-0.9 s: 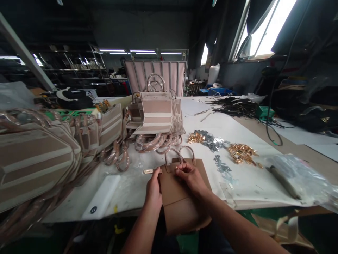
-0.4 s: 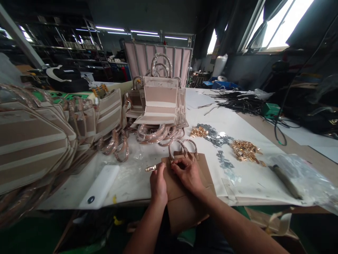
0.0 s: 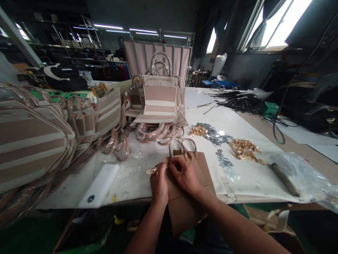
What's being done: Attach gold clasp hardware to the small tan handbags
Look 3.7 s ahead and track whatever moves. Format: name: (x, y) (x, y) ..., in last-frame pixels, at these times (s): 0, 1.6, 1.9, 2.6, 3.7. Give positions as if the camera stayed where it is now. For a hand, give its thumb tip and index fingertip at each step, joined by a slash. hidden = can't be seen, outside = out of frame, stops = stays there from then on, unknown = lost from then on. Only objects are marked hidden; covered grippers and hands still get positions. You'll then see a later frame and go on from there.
small tan handbag: (189, 194) (185, 176) (195, 191) (191, 190) (188, 191)
small gold clasp piece: hidden (259, 155) (256, 156) (191, 160) (193, 159)
left hand: (163, 164)/(166, 164) (170, 162)/(156, 155) (177, 164)/(172, 155) (187, 154)/(191, 156) (185, 160)/(185, 154)
right hand: (171, 165)/(170, 162) (261, 158)/(257, 154) (262, 159)/(257, 155) (194, 168)/(193, 164) (196, 159)/(194, 157)

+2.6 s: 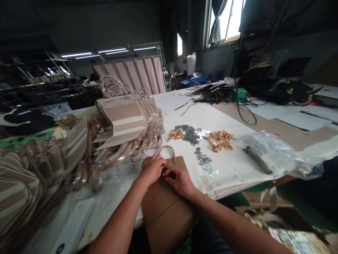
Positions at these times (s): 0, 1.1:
right hand: (168, 180)/(166, 177) (172, 169)/(170, 167)

